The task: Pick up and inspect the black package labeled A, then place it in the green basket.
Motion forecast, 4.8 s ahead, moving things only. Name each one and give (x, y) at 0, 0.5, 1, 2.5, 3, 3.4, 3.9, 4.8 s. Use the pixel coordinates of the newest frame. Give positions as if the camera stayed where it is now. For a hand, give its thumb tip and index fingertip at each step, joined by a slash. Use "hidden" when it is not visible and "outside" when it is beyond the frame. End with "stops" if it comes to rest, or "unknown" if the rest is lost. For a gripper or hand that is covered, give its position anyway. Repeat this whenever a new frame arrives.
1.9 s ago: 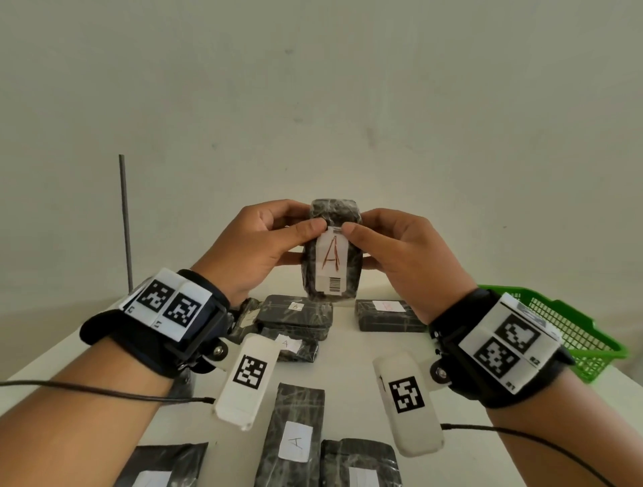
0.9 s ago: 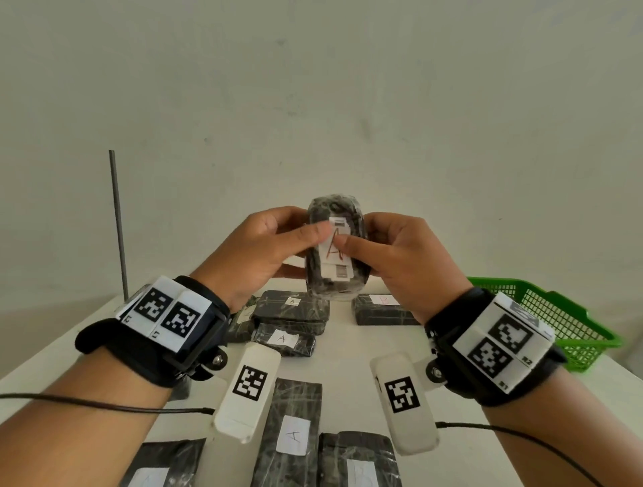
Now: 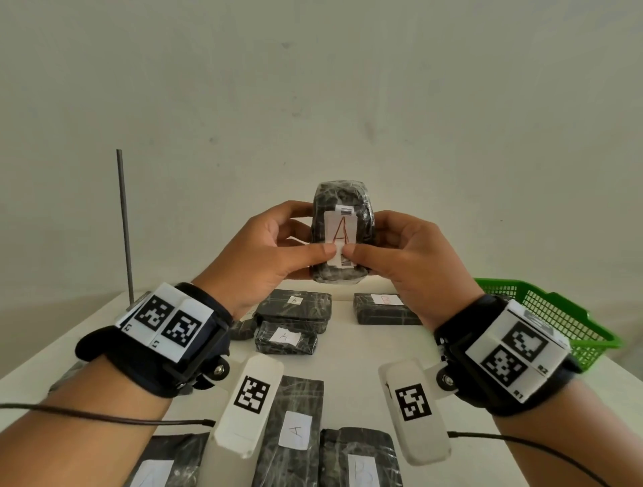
small black package labeled A: (342, 232) (339, 237) (332, 252) (331, 265) (354, 251) (350, 257) (351, 264) (355, 272)
left hand: (334, 246)/(333, 214) (326, 254)/(328, 220) (330, 261)/(327, 242) (328, 247)/(323, 234) (339, 222)/(346, 247) (339, 243)/(347, 237) (343, 256)/(343, 242) (345, 274)/(349, 250)
right hand: (348, 249)/(350, 230) (338, 273)/(340, 229) (343, 268)/(341, 247) (349, 261)/(342, 245) (344, 269)/(344, 232) (355, 284)/(355, 238) (368, 254)/(367, 247) (359, 274)/(365, 263)

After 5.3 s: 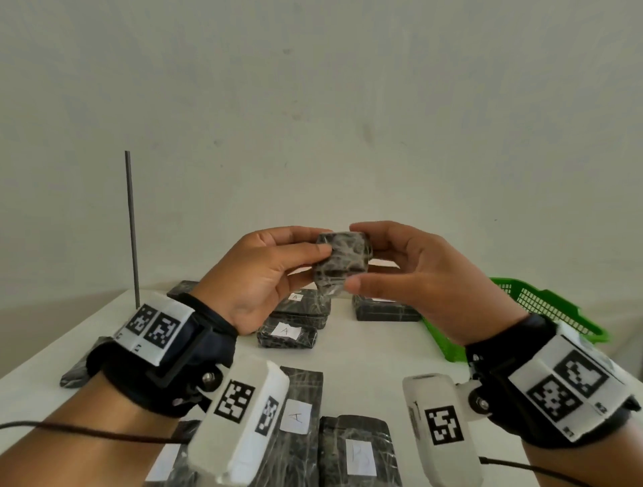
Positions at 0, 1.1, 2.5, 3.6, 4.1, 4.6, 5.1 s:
small black package labeled A: (342, 261) (347, 274) (350, 258) (337, 272) (335, 272) (336, 277) (339, 267)
left hand: (323, 251)/(333, 240) (343, 266)/(344, 242) (344, 264)/(346, 242) (335, 251)/(345, 264) (345, 253)/(353, 263) (345, 235)/(348, 271) (340, 266)/(332, 239)
right hand: (344, 285)/(349, 242) (357, 264)/(353, 263) (360, 294)/(354, 264) (361, 249)/(336, 256) (351, 267)/(342, 255) (357, 259)/(339, 263) (360, 258)/(370, 253)

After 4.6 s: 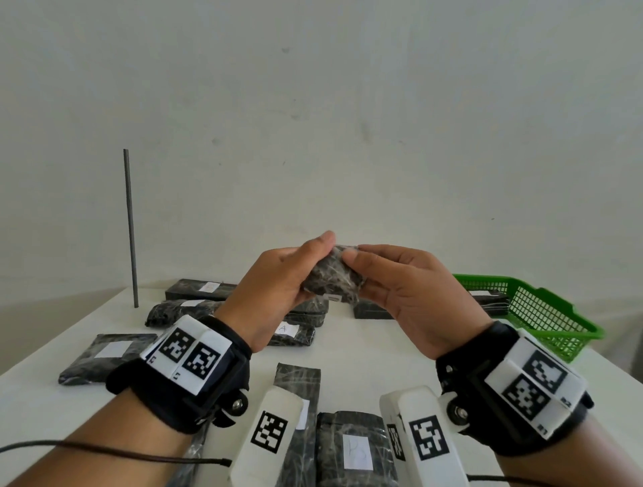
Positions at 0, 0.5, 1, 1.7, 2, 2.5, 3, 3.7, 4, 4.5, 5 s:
small black package labeled A: (333, 273) (336, 264) (341, 264) (344, 265) (356, 268) (352, 267) (358, 269) (352, 275) (348, 276) (366, 279) (369, 290)
left hand: (341, 232)/(345, 268) (337, 263)/(329, 236) (329, 271)/(332, 253) (326, 260)/(339, 249) (334, 249)/(351, 265) (328, 277)/(347, 239) (331, 270)/(343, 238) (328, 273)/(339, 243) (329, 264)/(335, 257) (338, 256)/(345, 264) (355, 271)/(352, 275)
right hand: (353, 255)/(336, 260) (357, 255)/(367, 250) (360, 261)/(357, 245) (363, 267)/(354, 244) (373, 278)/(362, 221) (370, 260)/(354, 268) (377, 271)/(368, 250) (369, 279)/(361, 261) (359, 275)/(367, 266) (371, 277)/(389, 287) (379, 281)/(384, 275)

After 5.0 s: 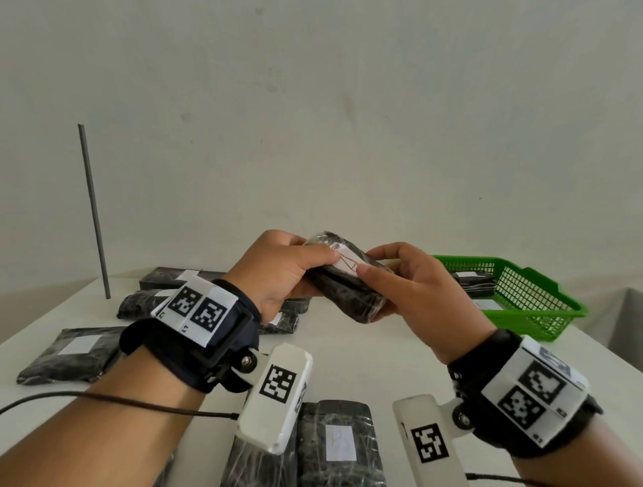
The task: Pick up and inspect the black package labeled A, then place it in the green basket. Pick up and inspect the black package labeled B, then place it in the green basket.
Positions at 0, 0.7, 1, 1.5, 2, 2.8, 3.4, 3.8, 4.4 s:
small black package labeled A: (348, 276) (450, 264) (509, 263) (515, 274) (507, 285) stops
square black package labeled B: (340, 445) (340, 445) (340, 445) (340, 445) (340, 445) (340, 445) (340, 445) (340, 445) (333, 297)
left hand: (335, 255)/(332, 260) (425, 242)/(417, 246) (448, 266)/(440, 265) (442, 301)/(440, 274) (445, 301)/(440, 285) (463, 290)/(444, 288) (343, 303)/(336, 304) (309, 363)/(305, 356) (317, 290)/(316, 290)
right hand: (360, 266)/(366, 259) (442, 283)/(454, 277) (506, 271)/(523, 264) (504, 275)/(513, 265) (496, 281)/(507, 276) (481, 250)/(487, 251) (353, 327)/(354, 313) outside/(335, 406) (337, 344)/(334, 251)

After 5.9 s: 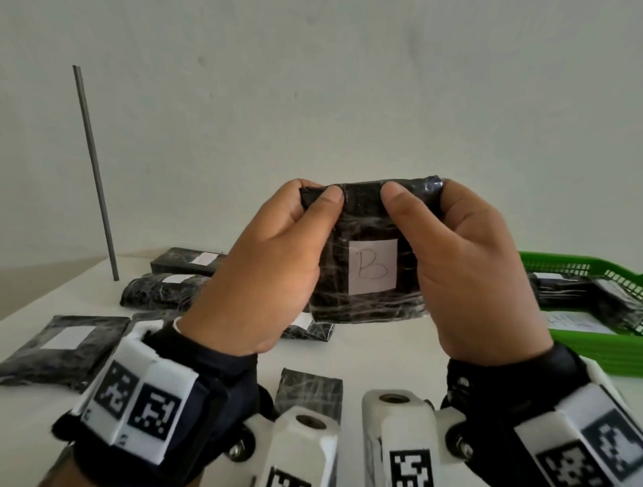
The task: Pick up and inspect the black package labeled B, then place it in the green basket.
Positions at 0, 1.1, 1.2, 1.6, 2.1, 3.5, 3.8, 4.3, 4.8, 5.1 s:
square black package labeled B: (371, 251) (362, 245) (365, 248) (360, 251) (356, 231) (346, 220) (345, 210) (368, 213) (356, 201) (353, 188)
left hand: (342, 187)/(360, 212) (312, 185)/(350, 198) (314, 186)/(352, 198) (321, 189)/(350, 212) (337, 216)/(344, 203) (317, 213)/(309, 151) (307, 206)/(303, 139) (348, 224)/(314, 135) (319, 228)/(305, 141) (310, 211)/(296, 132)
right hand: (389, 185)/(375, 210) (416, 188)/(382, 201) (419, 190)/(384, 202) (397, 199)/(375, 203) (380, 211)/(369, 205) (380, 210)/(371, 191) (396, 209)/(377, 179) (394, 200)/(385, 190) (385, 214)/(400, 162) (408, 202)/(411, 142)

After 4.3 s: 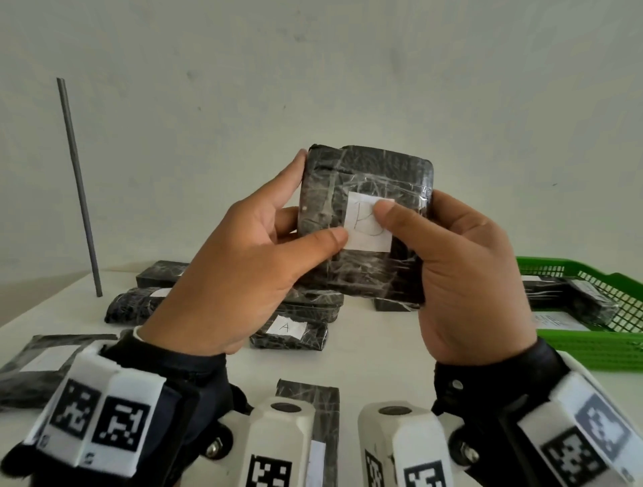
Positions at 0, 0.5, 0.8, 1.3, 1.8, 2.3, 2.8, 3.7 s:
square black package labeled B: (364, 223) (351, 211) (348, 199) (347, 207) (349, 204) (348, 207) (351, 209) (371, 222)
left hand: (346, 234)/(308, 149) (315, 238)/(300, 155) (309, 222)/(291, 146) (320, 235)/(287, 147) (321, 242)/(282, 147) (323, 254)/(291, 154) (311, 244)/(292, 157) (318, 186)/(345, 175)
right hand: (387, 210)/(378, 201) (379, 223)/(391, 174) (400, 212)/(401, 156) (379, 217)/(394, 162) (369, 231)/(380, 162) (374, 263)/(389, 167) (402, 258)/(389, 168) (372, 233)/(367, 224)

